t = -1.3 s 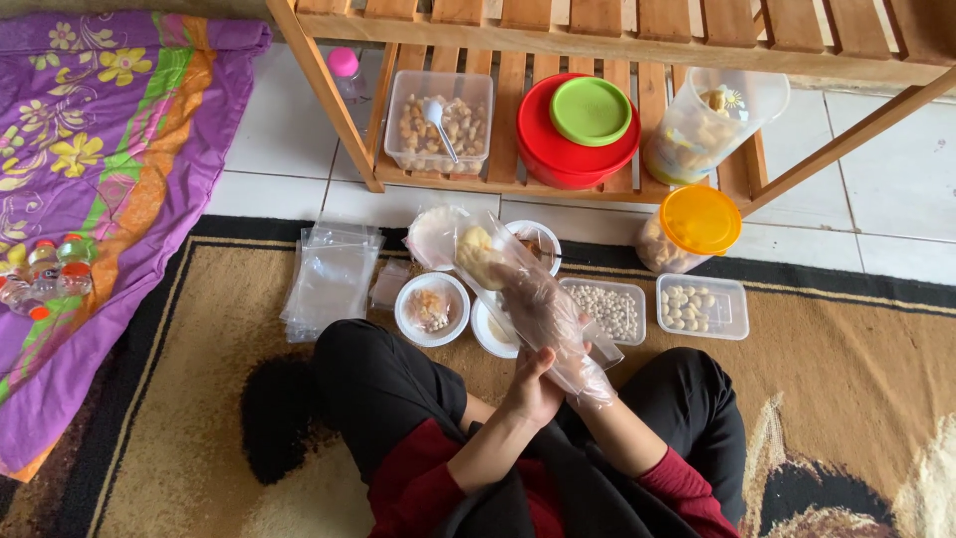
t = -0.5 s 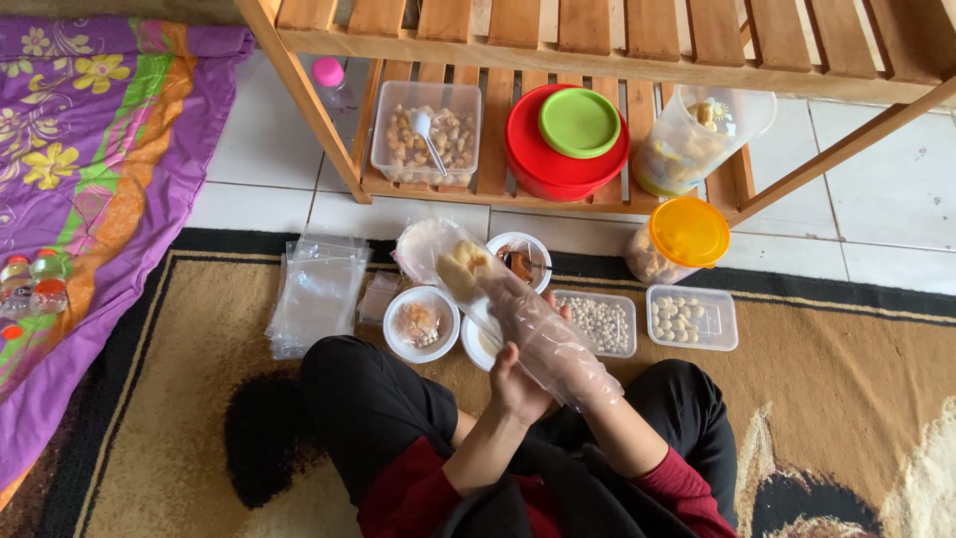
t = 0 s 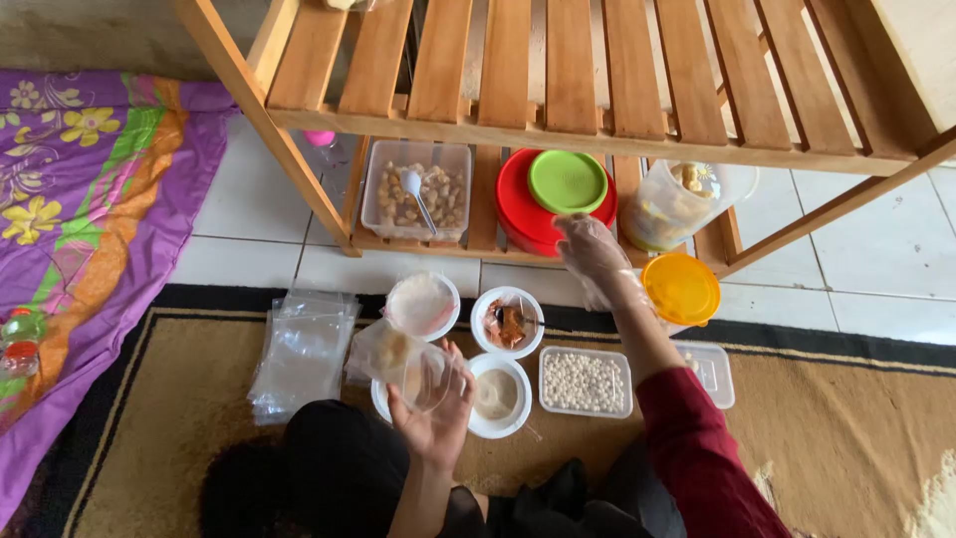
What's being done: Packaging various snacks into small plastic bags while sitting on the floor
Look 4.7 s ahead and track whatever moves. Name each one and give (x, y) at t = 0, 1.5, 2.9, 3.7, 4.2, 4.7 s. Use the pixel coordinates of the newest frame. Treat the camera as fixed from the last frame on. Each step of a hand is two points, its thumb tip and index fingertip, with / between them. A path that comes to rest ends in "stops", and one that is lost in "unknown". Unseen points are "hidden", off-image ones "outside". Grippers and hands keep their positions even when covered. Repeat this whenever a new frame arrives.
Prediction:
clear zip bag with snacks: (400, 363) (388, 390) (413, 398) (427, 399) (403, 392) (429, 359)
round green lid: (568, 181) (706, 174) stops
round orange lid: (681, 288) (681, 288) (670, 284) (616, 248) (531, 210) (531, 210)
left hand: (393, 390)/(427, 354) (369, 425)/(405, 382) (392, 440)/(431, 396) (405, 429)/(447, 392) (383, 430)/(425, 392) (409, 389)/(446, 364)
right hand: (561, 242)/(552, 221) (726, 196)/(702, 180) (691, 314)/(671, 279) (660, 238)/(643, 239) (651, 251)/(659, 264) (624, 292)/(650, 281)

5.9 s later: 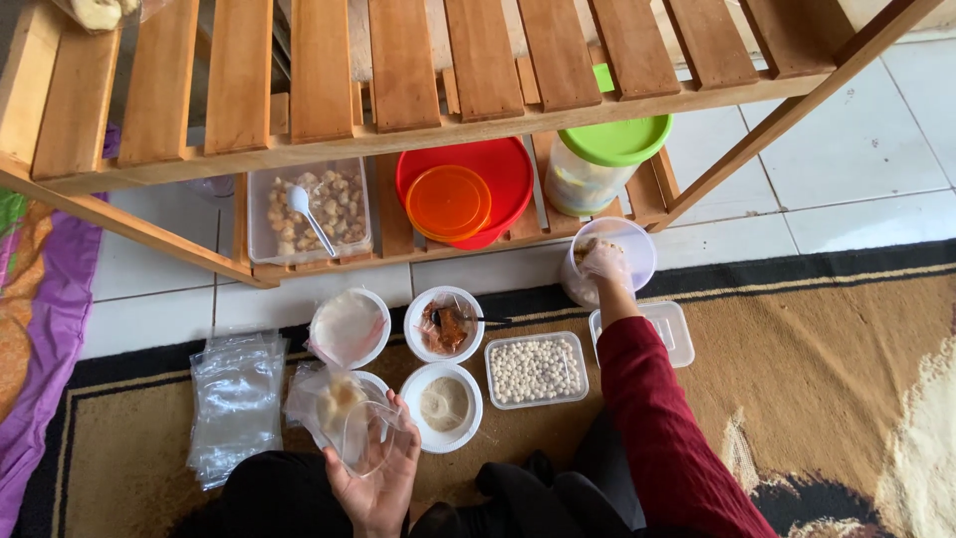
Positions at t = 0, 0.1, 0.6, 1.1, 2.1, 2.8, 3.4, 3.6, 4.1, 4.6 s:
clear zip bag with snacks: (344, 412) (343, 410) (337, 414) (340, 424) (353, 421) (400, 409) (440, 468) outside (503, 521) outside
left hand: (326, 456)/(372, 401) (325, 454)/(371, 399) (321, 459)/(363, 402) (320, 472)/(368, 409) (332, 458)/(373, 411) (401, 427)/(421, 390) (447, 512)/(469, 454) (322, 482)/(355, 410) (404, 475)/(408, 410) (407, 488)/(413, 423)
right hand: (592, 271)/(594, 251) (593, 269)/(590, 252) (571, 274)/(583, 253) (578, 267)/(579, 241) (612, 242)/(572, 252) (470, 475)/(455, 472) (451, 521)/(432, 459) outside/(430, 519) outside outside

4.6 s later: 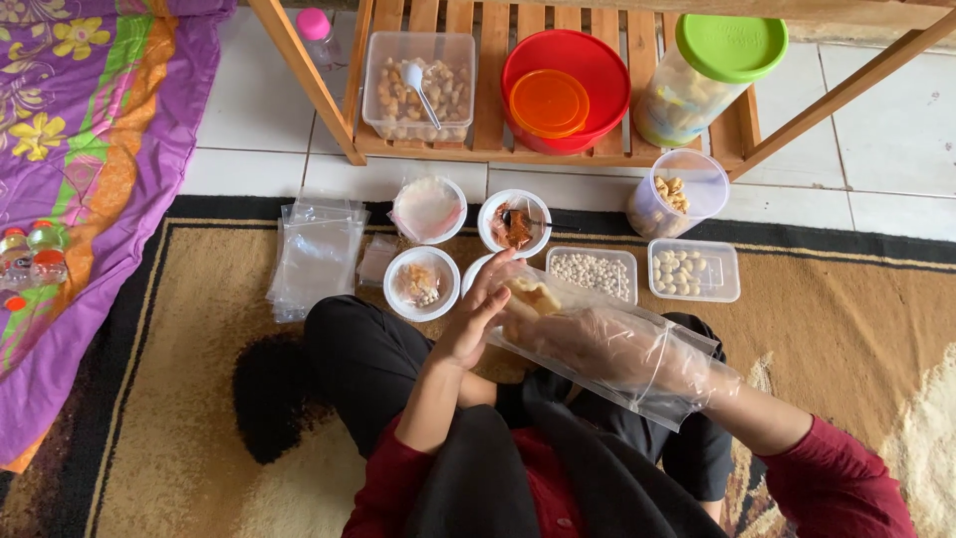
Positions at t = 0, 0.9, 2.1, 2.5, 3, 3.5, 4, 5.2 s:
clear zip bag with snacks: (590, 336) (506, 277) (546, 278) (565, 300) (588, 347) (584, 356) (589, 350) (512, 290)
left hand: (503, 287)/(508, 248) (443, 269)/(451, 259) (454, 259)/(463, 247) (449, 268)/(453, 247) (474, 291)/(484, 259) (476, 309)/(486, 275) (482, 313)/(487, 273) (447, 297)/(459, 280)
right hand: (550, 350)/(520, 334) (734, 182)/(709, 176) (640, 280)/(622, 262) (612, 316)/(606, 313) (576, 366)/(549, 358) (538, 345)/(515, 329) (543, 351)/(535, 336) (605, 236)/(572, 235)

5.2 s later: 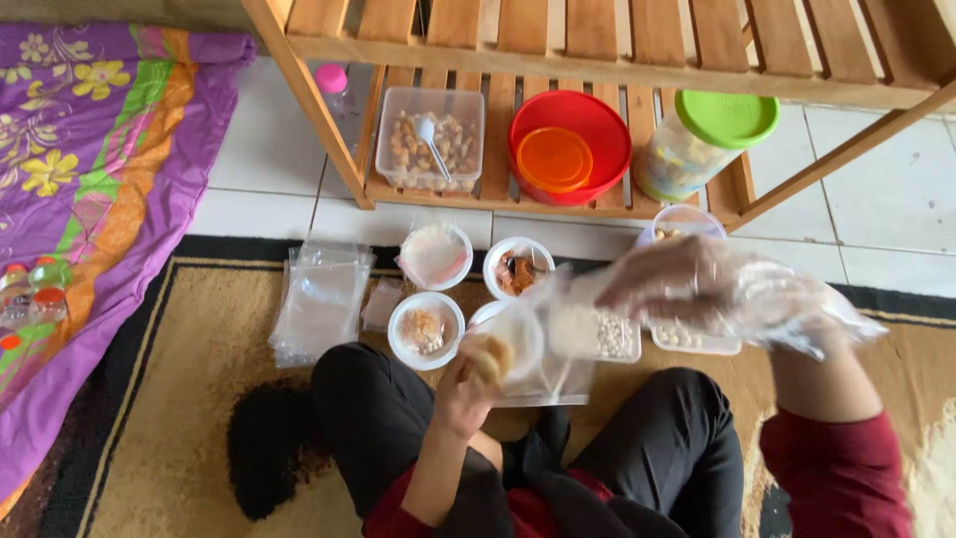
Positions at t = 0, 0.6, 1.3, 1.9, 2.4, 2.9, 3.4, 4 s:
clear zip bag with snacks: (526, 347) (382, 356) (434, 367) (429, 377) (433, 388) (433, 395) (431, 398) (452, 401)
round orange lid: (554, 158) (540, 175) (688, 230) stops
clear rectangular lid: (698, 335) (698, 335) (698, 335) (698, 335) (692, 317) (705, 309) (643, 269) (704, 215)
left hand: (462, 352)/(474, 334) (350, 361)/(376, 341) (396, 364)/(421, 349) (397, 373)/(422, 357) (401, 379)/(428, 363) (398, 386)/(425, 368) (398, 391)/(426, 373) (419, 387)/(447, 366)
right hand: (630, 311)/(596, 307) (559, 197)/(535, 173) (660, 257)/(678, 225) (734, 352)/(724, 357) (725, 351)/(728, 359) (754, 337)/(744, 343) (712, 334)/(689, 292) (734, 237)/(723, 242)

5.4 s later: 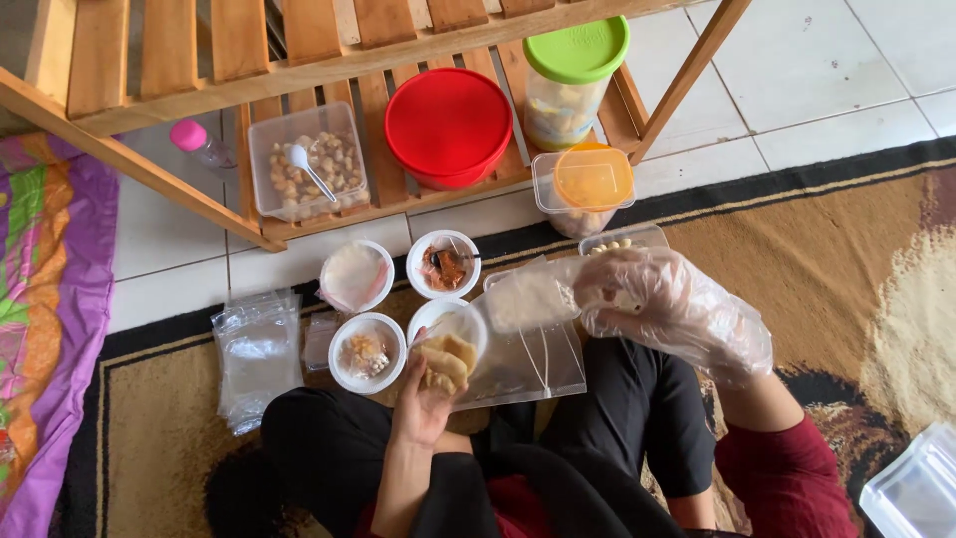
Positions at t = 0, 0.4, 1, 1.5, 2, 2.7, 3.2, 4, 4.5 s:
clear zip bag with snacks: (500, 344) (503, 357) (467, 374) (392, 402) (392, 396) (397, 392) (309, 388) (299, 383) (338, 369)
clear rectangular lid: (583, 179) (583, 179) (583, 179) (595, 171) (626, 206) (627, 252) (618, 267) stops
small clear packet of orange and white bits: (364, 353) (364, 353) (364, 353) (364, 353) (364, 353) (364, 353) (364, 353) (355, 345) (338, 325)
left hand: (421, 359)/(424, 331) (414, 367)/(420, 336) (397, 385)/(413, 367) (351, 428)/(369, 407) (352, 421)/(364, 404) (356, 418)/(369, 398) (257, 418)/(271, 401) (260, 406)/(277, 392) (286, 399)/(280, 378)
right hand: (589, 312)/(578, 291) (549, 369)/(549, 343) (641, 178)/(645, 169) (644, 204)/(636, 195) (661, 233)/(659, 234) (672, 258)/(691, 258) (634, 258)/(635, 245) (350, 352)/(367, 329) (365, 326)/(369, 285)

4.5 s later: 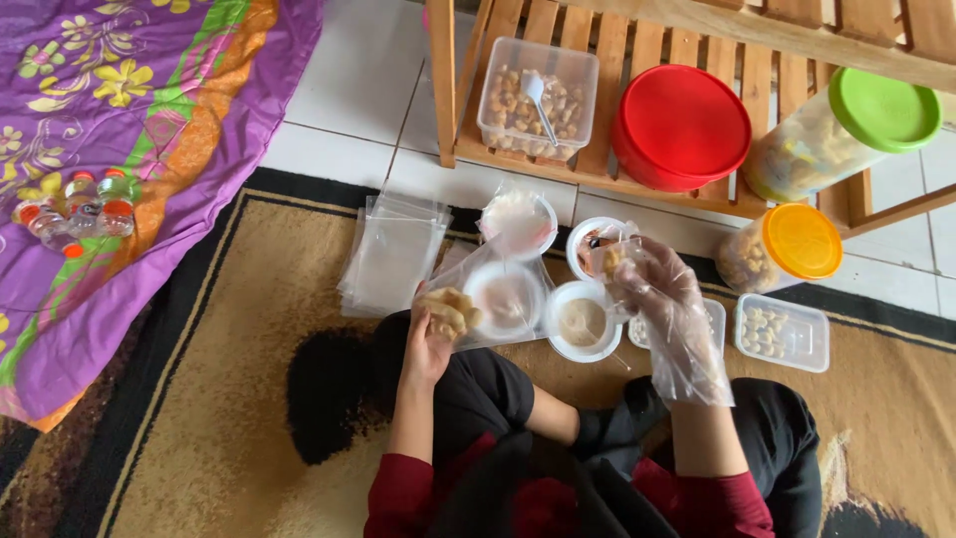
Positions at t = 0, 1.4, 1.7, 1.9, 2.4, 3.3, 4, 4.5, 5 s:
clear zip bag with snacks: (481, 299) (570, 344) (577, 346) (585, 345) (614, 361) (635, 369) (631, 377) (638, 383) (660, 383)
small clear packet of orange and white bits: (615, 260) (758, 403) (773, 388) (774, 379) (763, 409) (733, 398) (628, 369) hidden hidden
left hand: (427, 303)/(421, 280) (493, 340)/(475, 301) (494, 341)/(482, 302) (499, 339)/(485, 302) (534, 340)/(547, 352) (537, 335)/(525, 296) (558, 350)/(539, 295) (560, 360)/(525, 288) (576, 368)/(544, 294)
right hand: (613, 273)/(626, 237) (714, 378)/(698, 345) (745, 368)/(728, 337) (726, 368)/(720, 335) (720, 394)/(705, 347) (704, 387)/(673, 377) (668, 374)/(622, 351) (674, 400)/(649, 367) (676, 420)/(661, 408)

